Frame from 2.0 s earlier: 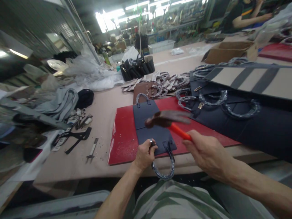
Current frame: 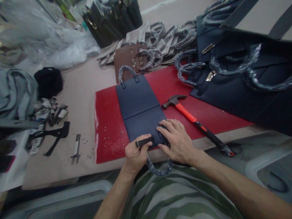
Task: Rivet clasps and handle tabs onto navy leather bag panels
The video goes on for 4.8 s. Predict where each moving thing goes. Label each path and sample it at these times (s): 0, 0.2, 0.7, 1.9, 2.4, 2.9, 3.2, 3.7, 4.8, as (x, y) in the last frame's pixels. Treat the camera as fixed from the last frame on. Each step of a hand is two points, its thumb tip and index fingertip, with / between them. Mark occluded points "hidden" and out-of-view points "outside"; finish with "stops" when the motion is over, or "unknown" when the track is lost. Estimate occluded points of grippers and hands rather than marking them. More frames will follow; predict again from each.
claw hammer with orange and black handle: (195, 121) (195, 121) (195, 121) (195, 124) (203, 128) outside (232, 137) (199, 119) (191, 120)
dark flat steel punch: (144, 142) (144, 142) (143, 142) (149, 137) (150, 135) (150, 134) (150, 134) (150, 137) (79, 140)
left hand: (148, 140)/(150, 138) (149, 141)/(151, 140) (149, 140)/(151, 138) (152, 139)/(154, 136) (153, 139)/(154, 137) (153, 139)/(155, 137) (153, 139)/(155, 137) (153, 140)/(155, 138) (85, 141)/(85, 144)
right hand: (160, 144)/(157, 129) (160, 144)/(157, 129) (160, 144)/(157, 129) (196, 129)/(197, 128) (194, 131)/(200, 141) (262, 182)/(251, 175) (217, 158)/(223, 163) (196, 121)/(198, 126) (159, 144)/(155, 128)

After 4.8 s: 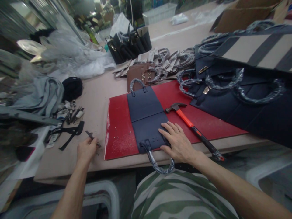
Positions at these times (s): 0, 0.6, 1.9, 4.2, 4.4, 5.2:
claw hammer with orange and black handle: (191, 125) (191, 125) (191, 125) (201, 124) stops
dark flat steel punch: (92, 137) (148, 137) (154, 138) (158, 141) (155, 139) (97, 135)
left hand: (97, 139)/(96, 141) (153, 139)/(154, 137) (156, 139)/(158, 138) (170, 127)/(168, 125) (156, 143)/(159, 141) (101, 139)/(101, 140)
right hand: (163, 146)/(159, 130) (162, 147)/(159, 131) (167, 140)/(166, 130) (199, 131)/(200, 127) (166, 144)/(163, 130) (163, 140)/(160, 129)

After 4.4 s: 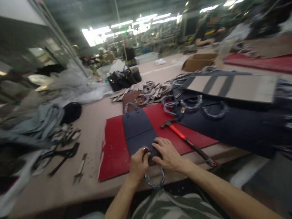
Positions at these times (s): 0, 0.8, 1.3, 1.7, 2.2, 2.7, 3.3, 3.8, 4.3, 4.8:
claw hammer with orange and black handle: (184, 137) (184, 137) (184, 137) (184, 137) (184, 137) (184, 137) (184, 137) (184, 137) (184, 137) (183, 145)
dark flat steel punch: (146, 150) (93, 154) (94, 158) stops
thin silver punch: hidden hidden hidden hidden (99, 159) (97, 150) (140, 146) (141, 146) (143, 148) (145, 150)
left hand: (148, 154)/(150, 153) (96, 158)/(96, 160) (75, 161)/(76, 162) (101, 148)/(101, 149) (100, 151)/(99, 153) (101, 147)/(100, 147) (140, 144)/(141, 146) (141, 146)/(142, 147) (145, 149)/(147, 150) (146, 151)/(149, 152)

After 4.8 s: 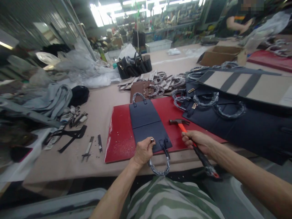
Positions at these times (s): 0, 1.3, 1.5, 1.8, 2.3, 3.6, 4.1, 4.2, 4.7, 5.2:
claw hammer with orange and black handle: (191, 141) (188, 132) stops
thin silver punch: (152, 141) (152, 140) (153, 141) (153, 141) (97, 137) (90, 144) (98, 147) stops
left hand: (153, 142)/(155, 143) (153, 143)/(155, 143) (153, 143)/(156, 143) (153, 142)/(155, 143) (96, 138)/(97, 141) (82, 140)/(77, 140) (93, 143)/(91, 146) (97, 143)/(94, 147) (95, 142)/(91, 141) (104, 141)/(101, 146)
right hand: (181, 134)/(184, 135) (181, 130)/(182, 130) (164, 141)/(164, 130) (160, 150)/(158, 134) (159, 149)/(158, 134) (157, 145)/(156, 132) (159, 147)/(158, 134) (159, 148)/(157, 134) (158, 145)/(157, 133) (159, 148)/(158, 134)

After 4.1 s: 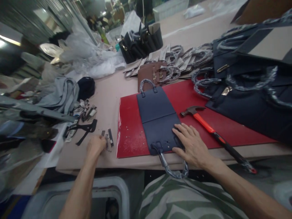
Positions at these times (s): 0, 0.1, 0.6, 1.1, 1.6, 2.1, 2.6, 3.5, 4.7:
claw hammer with orange and black handle: (212, 131) (212, 131) (212, 131) (212, 131) (212, 131) (212, 131) (212, 131) (212, 131) (222, 139)
dark flat steel punch: (111, 137) (111, 137) (111, 137) (111, 134) (141, 136) (153, 140) (154, 142) (156, 141) (163, 140)
left hand: (105, 138)/(103, 140) (108, 138)/(106, 141) (106, 136)/(103, 136) (114, 137)/(112, 141) (144, 137)/(141, 134) (160, 142)/(158, 139) (159, 143)/(158, 140) (160, 143)/(162, 140) (164, 144)/(167, 142)
right hand: (174, 146)/(172, 130) (174, 147)/(172, 131) (173, 144)/(172, 130) (174, 147)/(172, 131) (174, 147)/(173, 131) (174, 148)/(173, 131) (174, 148)/(173, 131) (174, 148)/(173, 131) (207, 141)/(215, 150)

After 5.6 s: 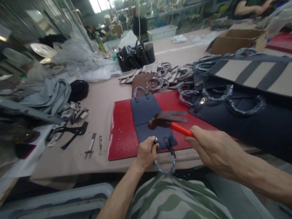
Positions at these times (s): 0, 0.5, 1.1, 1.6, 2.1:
claw hammer with orange and black handle: (194, 136) (188, 130) stops
dark flat steel punch: (156, 141) (155, 141) (129, 134) (103, 139) (99, 138)
left hand: (156, 143)/(158, 141) (156, 144)/(158, 142) (134, 134)/(132, 134) (108, 138)/(106, 138) (102, 138)/(102, 139)
right hand: (185, 141)/(191, 146) (183, 127)/(184, 132) (165, 140)/(164, 129) (165, 140)/(164, 129) (165, 138)/(164, 129)

